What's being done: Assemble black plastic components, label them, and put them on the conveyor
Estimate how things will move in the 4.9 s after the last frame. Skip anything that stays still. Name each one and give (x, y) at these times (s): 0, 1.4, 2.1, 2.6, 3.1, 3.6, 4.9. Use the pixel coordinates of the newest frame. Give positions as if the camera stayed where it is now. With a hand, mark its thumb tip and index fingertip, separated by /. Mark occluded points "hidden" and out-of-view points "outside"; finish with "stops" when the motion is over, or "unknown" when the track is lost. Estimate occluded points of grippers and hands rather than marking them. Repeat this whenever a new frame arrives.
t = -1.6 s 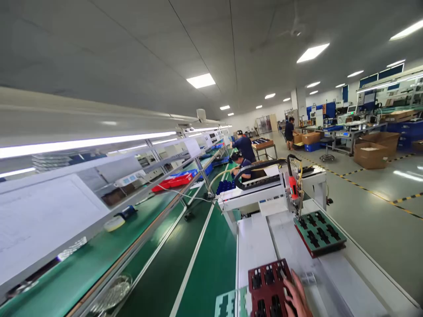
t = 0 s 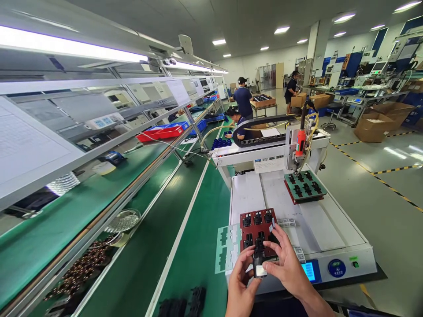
black plastic component: (260, 260) (245, 261) (241, 277) (237, 275) (237, 277) (234, 281) (251, 280)
black plastic component: (261, 237) (260, 240) (252, 267) (250, 261) (249, 262) (248, 266) (261, 263)
black plastic component: (249, 240) (249, 240) (249, 240) (249, 240) (249, 240) (249, 240) (250, 261)
left hand: (260, 274)/(254, 254) (245, 269)/(238, 253) (252, 285)/(247, 255) (248, 276)/(245, 253) (247, 278)/(244, 254) (246, 279)/(243, 258) (256, 275)/(256, 245)
right hand: (266, 261)/(275, 226) (259, 245)/(263, 225) (258, 242)/(265, 221) (254, 262)/(260, 235) (254, 263)/(261, 236) (251, 274)/(259, 235) (258, 242)/(257, 229)

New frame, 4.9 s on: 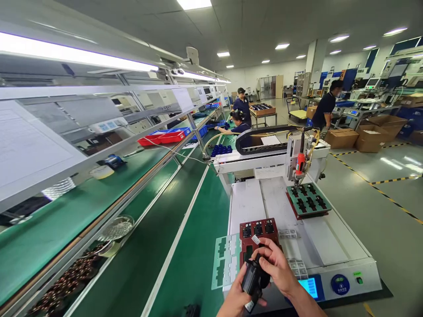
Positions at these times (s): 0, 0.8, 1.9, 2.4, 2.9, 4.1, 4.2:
black plastic component: (252, 298) (245, 270) (268, 263) outside hidden hidden hidden
black plastic component: (251, 276) (256, 261) (282, 268) outside hidden hidden hidden
label sheet: (297, 269) (297, 269) (297, 269) hidden hidden (314, 253) (315, 253)
left hand: (258, 292)/(257, 258) (256, 273)/(249, 251) (277, 278)/(277, 258) outside outside (315, 255)/(312, 255) (314, 254)/(312, 255)
right hand: (261, 255)/(259, 241) (258, 259)/(261, 271) (280, 278)/(284, 255) outside outside (319, 252)/(313, 250) (319, 252)/(314, 252)

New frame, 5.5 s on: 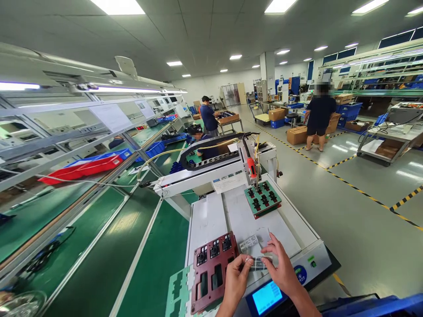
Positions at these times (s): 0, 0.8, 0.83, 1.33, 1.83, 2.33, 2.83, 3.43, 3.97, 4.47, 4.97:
black plastic component: (226, 243) (226, 243) (226, 243) (227, 242) (210, 283) (207, 287) (208, 282) (208, 286) (207, 287) (198, 286) (192, 296)
black plastic component: (214, 250) (214, 250) (214, 250) (214, 250) (214, 250) (214, 250) (214, 250) (214, 250) (214, 250) (214, 250) (205, 257)
label sheet: (258, 263) (248, 259) (247, 259) (239, 280) stops
left hand: (253, 258)/(252, 264) (255, 265)/(253, 253) (254, 265)/(250, 250) unknown
right hand: (266, 258)/(270, 236) (253, 258)/(252, 237) (251, 257)/(252, 235) (221, 243)/(220, 225) (208, 262)/(219, 232) (202, 289)/(215, 247) (203, 285)/(217, 244) (201, 289)/(218, 244) (204, 291)/(221, 245) (203, 274)/(210, 242) (203, 252)/(209, 227)

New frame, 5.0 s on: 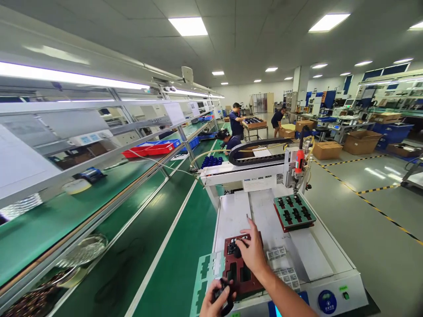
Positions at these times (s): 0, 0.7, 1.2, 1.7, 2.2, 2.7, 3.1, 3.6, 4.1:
black plastic component: (228, 279) (221, 290) (223, 290) (220, 289) (216, 293) outside (217, 308) (231, 293) (228, 290)
black plastic component: (240, 247) (235, 280) (236, 278) (234, 277) (230, 278) (217, 293) (231, 312) hidden hidden
black plastic component: (231, 247) (231, 247) (231, 247) (231, 247) (231, 247) (229, 246) (233, 281) (245, 281) (241, 276)
right hand: (241, 242)/(248, 221) (250, 260)/(256, 239) (239, 278)/(249, 245) (238, 282)/(245, 250) (233, 277)/(235, 249) (231, 238)/(236, 226) (239, 254)/(241, 241) (249, 260)/(249, 247) (243, 276)/(246, 288)

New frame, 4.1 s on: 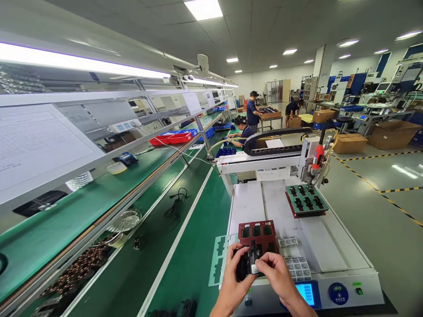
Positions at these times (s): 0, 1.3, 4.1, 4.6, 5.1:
black plastic component: hidden hidden outside outside (213, 269)
left hand: (252, 270)/(249, 250) (255, 271)/(253, 249) outside outside (209, 280)/(211, 263)

